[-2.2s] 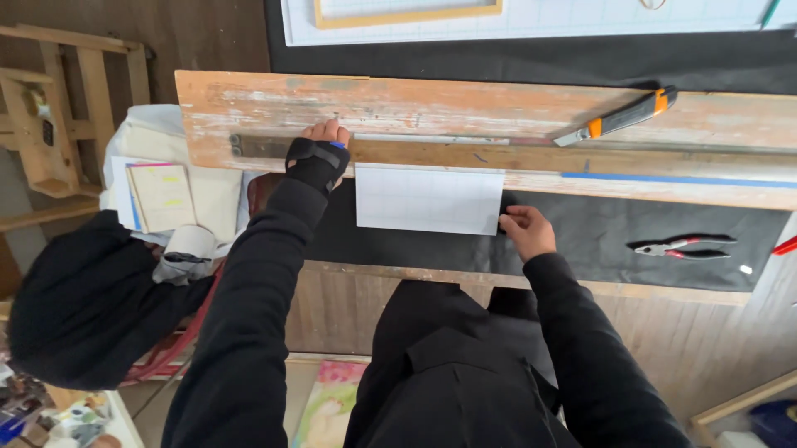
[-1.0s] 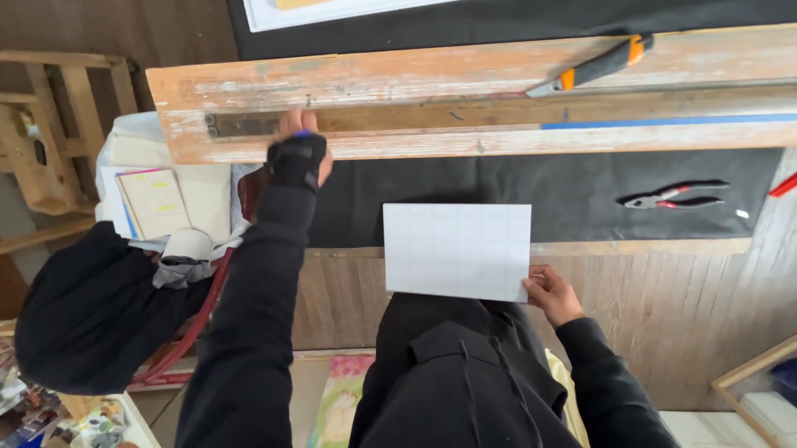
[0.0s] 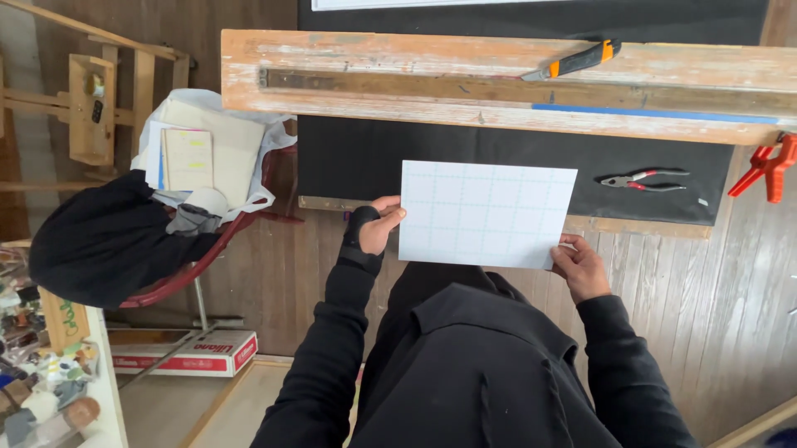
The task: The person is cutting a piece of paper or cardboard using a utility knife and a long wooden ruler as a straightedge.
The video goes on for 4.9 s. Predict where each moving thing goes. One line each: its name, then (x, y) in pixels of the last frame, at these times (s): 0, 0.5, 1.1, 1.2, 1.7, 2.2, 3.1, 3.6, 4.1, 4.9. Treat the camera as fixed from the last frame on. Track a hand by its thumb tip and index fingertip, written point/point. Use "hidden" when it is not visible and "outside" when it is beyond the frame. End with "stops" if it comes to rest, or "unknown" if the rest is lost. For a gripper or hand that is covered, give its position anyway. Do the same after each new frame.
small white gridded sheet: (483, 214) (472, 192) outside outside outside stops
long worn wooden board with hinged ruler: (498, 85) (498, 85) (498, 85) (498, 85) (498, 85) (498, 85) (523, 88) (512, 129) (536, 139) (535, 165)
left hand: (402, 209)/(407, 198) (394, 189)/(397, 179) (349, 119)/(358, 128) (373, 144)/(371, 151) (372, 140)/(373, 147) (347, 136)/(353, 147) (328, 133)/(338, 143) unknown
right hand: (556, 248)/(555, 240) (544, 217)/(540, 208) (499, 26)/(501, 26) outside outside (504, 111)/(498, 129) outside outside outside outside

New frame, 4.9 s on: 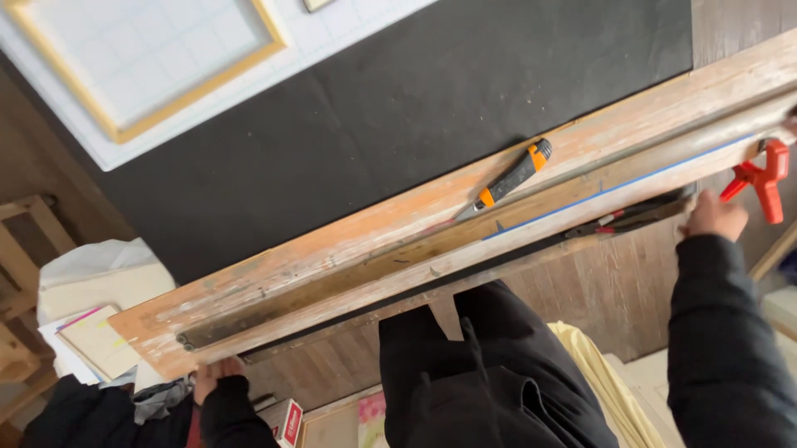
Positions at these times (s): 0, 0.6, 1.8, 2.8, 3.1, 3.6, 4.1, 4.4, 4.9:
long worn wooden board with hinged ruler: (455, 230) (334, 155) stops
red and black pliers: (616, 220) (591, 218) hidden outside (306, 447) outside outside outside outside
left hand: (195, 358)/(208, 345) (300, 362)/(303, 369) (321, 419)/(302, 401) outside outside outside outside outside outside
right hand: (702, 189)/(696, 199) (607, 231)/(596, 225) (347, 427)/(328, 406) (304, 407)/(303, 384) (301, 390)/(305, 374) (303, 382)/(312, 367) (280, 399)/(289, 385) (287, 406)/(299, 392) (314, 442)/(326, 431)

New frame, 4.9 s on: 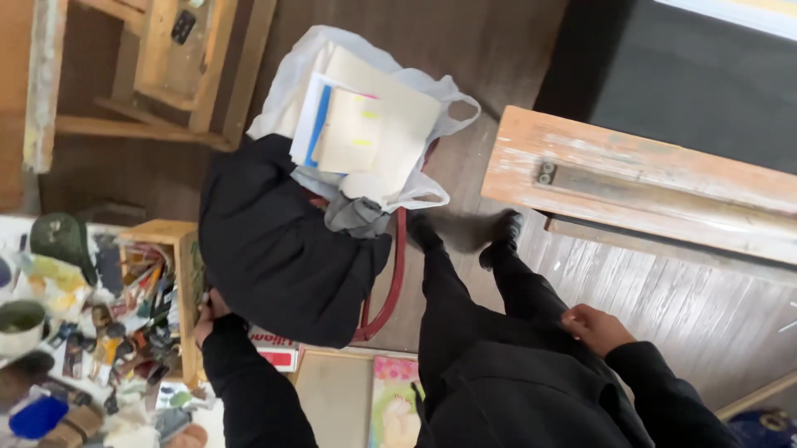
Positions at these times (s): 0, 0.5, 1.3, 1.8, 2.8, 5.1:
left hand: (202, 304)/(208, 287) (203, 307)/(219, 292) (412, 202)/(409, 204) (702, 94)/(683, 23) (700, 105)/(681, 29) (714, 106)/(680, 36)
right hand: (567, 320)/(569, 319) (565, 321)/(565, 319) (683, 222)/(671, 220) outside outside outside

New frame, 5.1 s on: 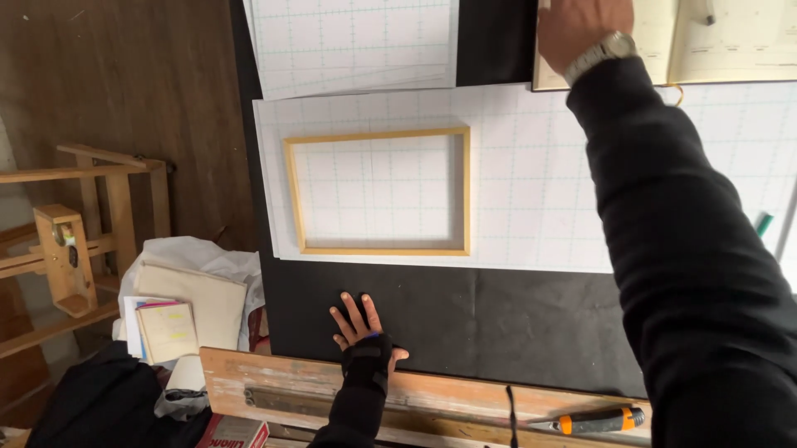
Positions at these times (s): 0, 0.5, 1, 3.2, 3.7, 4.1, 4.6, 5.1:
open cream notebook: (679, 37) (649, 49) stops
narrow white board offcut: (788, 243) (788, 243) (788, 243) (788, 243) (788, 243) (788, 243) outside outside
long white gridded sheet: (542, 178) (542, 178) (542, 178) (544, 152) (549, 140) (550, 154) stops
left hand: (408, 351)/(363, 291) (408, 348)/(363, 289) (399, 342)/(355, 282) (277, 238)/(265, 216) (275, 227)/(256, 216) (346, 276)/(345, 279) (405, 312)/(385, 295) (410, 302)/(391, 301)
right hand: (555, 14)/(562, 5) (707, 50)/(713, 36) outside unknown

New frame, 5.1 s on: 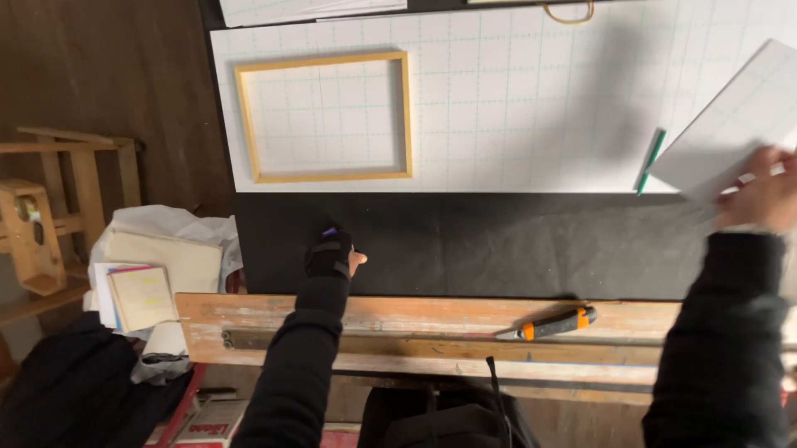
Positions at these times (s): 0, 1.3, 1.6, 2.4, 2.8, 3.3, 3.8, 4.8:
green pencil: (650, 161) (650, 161) (653, 159) outside outside outside outside hidden
narrow white board offcut: (735, 124) outside outside hidden hidden hidden hidden hidden
rectangular wooden frame: (325, 117) (325, 117) (325, 117) (325, 117) (319, 122) (304, 31) outside (197, 9)
long white gridded sheet: (517, 100) (517, 100) (517, 100) (517, 100) (517, 100) (517, 100) (517, 100) (477, 123)
left hand: (370, 254)/(352, 255) (370, 233)/(371, 258) (368, 233)/(369, 259) (372, 232)/(372, 258) (371, 232)/(370, 258) (372, 233)/(372, 260) (375, 234)/(374, 261) (202, 192)/(171, 179)
right hand: (749, 154)/(747, 157) (635, 181)/(658, 183) (634, 192)/(655, 191) (506, 65)/(512, 63) (391, 158)/(416, 154) (387, 44)/(403, 20) outside (729, 189)/(779, 186)

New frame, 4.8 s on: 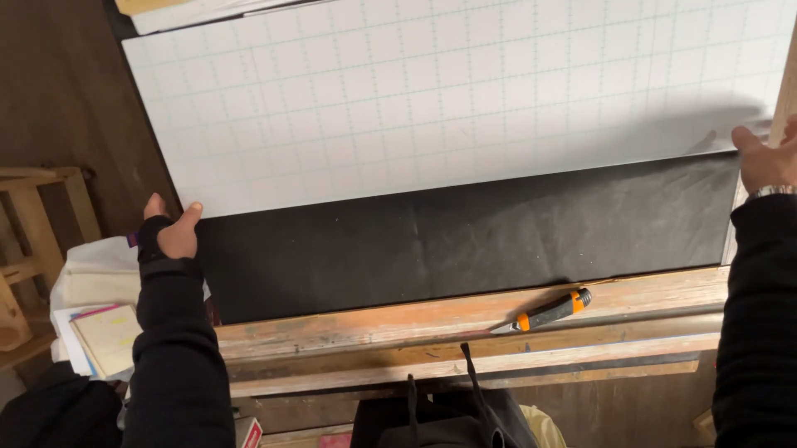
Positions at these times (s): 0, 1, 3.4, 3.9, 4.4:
orange and black utility knife: (548, 311) (548, 311) (627, 352) (559, 318) (406, 356)
long white gridded sheet: (467, 93) (520, 152) hidden hidden hidden
left hand: (194, 204)/(158, 194) (188, 234)/(187, 222) (572, 325)/(575, 300) (531, 304)/(537, 283) (440, 343)/(443, 318)
right hand: (737, 129)/(788, 121) outside unknown

